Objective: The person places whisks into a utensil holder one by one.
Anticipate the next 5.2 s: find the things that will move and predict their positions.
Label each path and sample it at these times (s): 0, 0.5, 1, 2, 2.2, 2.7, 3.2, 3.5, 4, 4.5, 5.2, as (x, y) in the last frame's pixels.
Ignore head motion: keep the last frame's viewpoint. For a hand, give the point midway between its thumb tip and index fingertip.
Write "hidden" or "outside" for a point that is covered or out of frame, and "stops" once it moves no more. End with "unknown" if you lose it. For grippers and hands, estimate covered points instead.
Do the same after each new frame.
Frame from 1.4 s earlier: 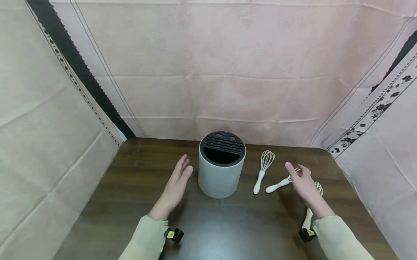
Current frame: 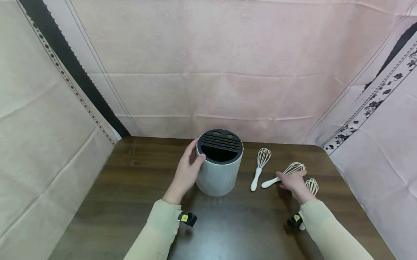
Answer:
white whisk: (283, 176) (286, 178) (287, 170) (286, 159) (286, 155) (286, 145) (276, 134) (263, 133) (244, 135) (223, 141) (210, 144)
right hand: (291, 172) (293, 176) (283, 169) (285, 154) (286, 151) (287, 139) (278, 128) (267, 126) (247, 128) (222, 133) (210, 135)

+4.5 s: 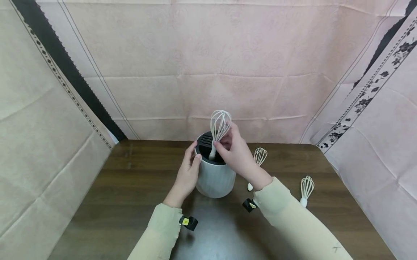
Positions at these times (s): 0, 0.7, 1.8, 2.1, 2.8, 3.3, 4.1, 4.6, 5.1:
white whisk: (217, 137) (205, 141) (204, 149) (206, 150) (213, 152) stops
right hand: (217, 132) (206, 135) (205, 140) (209, 140) (254, 146) (283, 164) (305, 181) (304, 186) (307, 185)

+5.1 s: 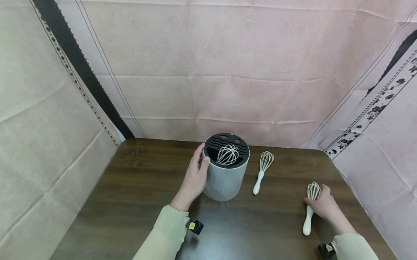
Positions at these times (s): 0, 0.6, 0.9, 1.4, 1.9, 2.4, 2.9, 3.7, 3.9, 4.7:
white whisk: (311, 206) (299, 183) (293, 163) (287, 133) (266, 125) (247, 128) (234, 133) (220, 141) (218, 144) (215, 150)
right hand: (315, 191) (299, 169) (296, 148) (300, 122) (283, 114) (259, 116) (240, 121) (222, 128) (218, 133) (216, 140)

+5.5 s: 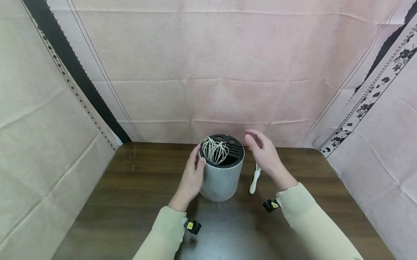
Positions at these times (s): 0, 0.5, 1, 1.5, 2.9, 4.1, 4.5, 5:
white whisk: (257, 172) (257, 172) (257, 172) (258, 170) (263, 168) (259, 136) (245, 141) (236, 148)
right hand: (245, 134) (258, 145) (263, 154) (261, 158) (263, 159) (268, 129) (251, 133) (241, 140)

